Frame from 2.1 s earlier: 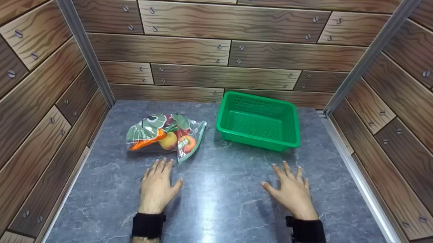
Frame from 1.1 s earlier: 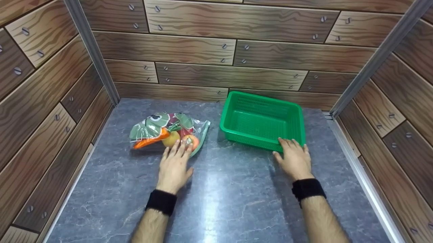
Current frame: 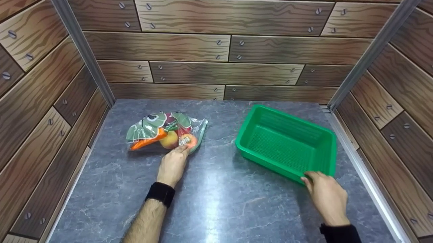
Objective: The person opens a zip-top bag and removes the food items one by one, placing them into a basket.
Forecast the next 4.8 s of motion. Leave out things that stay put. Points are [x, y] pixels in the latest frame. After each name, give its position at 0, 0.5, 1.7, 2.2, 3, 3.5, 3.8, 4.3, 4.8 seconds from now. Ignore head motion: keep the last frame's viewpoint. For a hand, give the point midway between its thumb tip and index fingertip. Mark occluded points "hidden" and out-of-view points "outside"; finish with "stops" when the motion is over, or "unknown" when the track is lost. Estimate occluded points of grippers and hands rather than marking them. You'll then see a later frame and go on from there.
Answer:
green plastic basket: [286, 144] [301, 146] [306, 148] stops
clear printed zip-top bag: [167, 132] [168, 132] [191, 144] [207, 146] [220, 144] [223, 146] [224, 149] [226, 150] [228, 146]
red apple: [188, 141] [187, 141] hidden [201, 140] [204, 134] [206, 133] [207, 133] [210, 134] [212, 134]
red bell pepper: [183, 132] [184, 131] [209, 155] [219, 148] [230, 140] stops
left hand: [196, 154] [194, 155] [209, 146] [200, 130] [192, 118] [222, 113] [246, 112] [255, 115] [239, 115]
right hand: [305, 177] [302, 177] [244, 164] [257, 143] [264, 118] [257, 117] [255, 117] [255, 118] [261, 117]

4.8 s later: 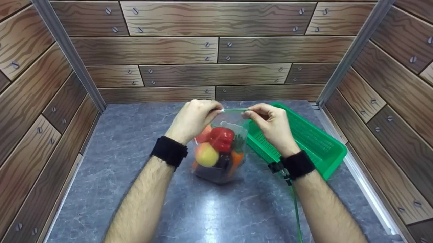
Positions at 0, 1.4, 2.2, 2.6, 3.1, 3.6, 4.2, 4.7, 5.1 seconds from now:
clear printed zip-top bag: [219, 146] [214, 134] [217, 138] [216, 141] [218, 145] [216, 155] [213, 153] stops
red apple: [204, 134] [198, 126] [205, 132] [208, 134] [213, 141] [216, 153] [219, 157] [216, 156] [218, 158]
red bell pepper: [221, 139] [223, 130] [230, 136] [231, 139] [235, 145] [236, 162] [232, 162] [231, 160] [233, 164]
left hand: [229, 115] [189, 107] [199, 118] [202, 122] [207, 128] [208, 138] [208, 145] [206, 144] [211, 147]
right hand: [251, 116] [263, 111] [253, 120] [247, 123] [245, 131] [237, 147] [234, 144] [232, 143] [241, 151]

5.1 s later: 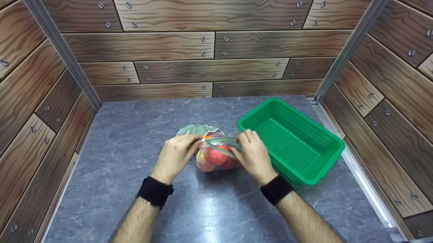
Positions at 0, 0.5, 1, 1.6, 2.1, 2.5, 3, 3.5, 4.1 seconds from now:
red apple: [216, 155] [218, 157] [214, 156] [215, 150] [220, 148] [232, 141] [262, 125] [281, 135] [291, 155]
red bell pepper: [231, 161] [223, 155] stops
right hand: [239, 148] [233, 158] [225, 156] [223, 152] [229, 152] [243, 144] [271, 129] [288, 138] [296, 158]

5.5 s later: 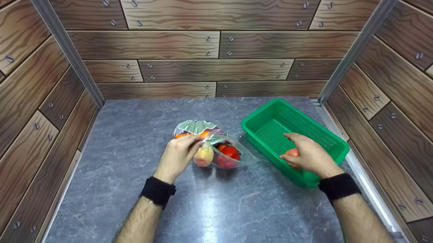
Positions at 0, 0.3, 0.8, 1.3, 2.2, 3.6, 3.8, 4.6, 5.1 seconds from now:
red bell pepper: [229, 157] [229, 157] [229, 157] [229, 157] [228, 161] [237, 146] [240, 142] [258, 128] [272, 127]
right hand: [286, 148] [276, 146] [256, 151] [242, 154] [231, 160] [244, 149] [246, 145] [263, 134] [277, 131]

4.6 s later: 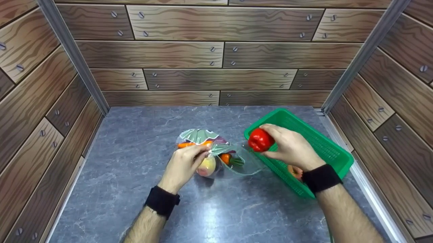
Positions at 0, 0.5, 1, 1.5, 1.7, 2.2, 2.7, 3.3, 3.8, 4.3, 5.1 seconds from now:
red bell pepper: [260, 140] [275, 138] [281, 145] [279, 152] [278, 154] [278, 156] stops
right hand: [266, 144] [280, 142] [286, 148] [284, 155] [283, 157] [283, 158] [282, 150] [272, 147] [258, 157] [249, 163] [241, 168]

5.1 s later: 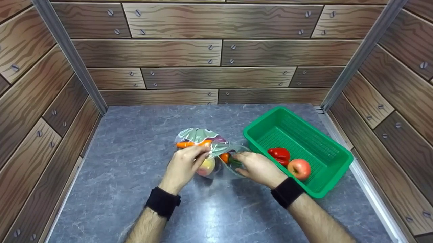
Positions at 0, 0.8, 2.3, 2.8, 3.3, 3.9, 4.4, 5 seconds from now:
left hand: [216, 155] [218, 157] [217, 157] [219, 160] [218, 158] [213, 150] [209, 146] [211, 145]
right hand: [240, 167] [239, 166] [242, 163] [240, 161] [241, 156] [243, 151] [239, 146] [241, 141]

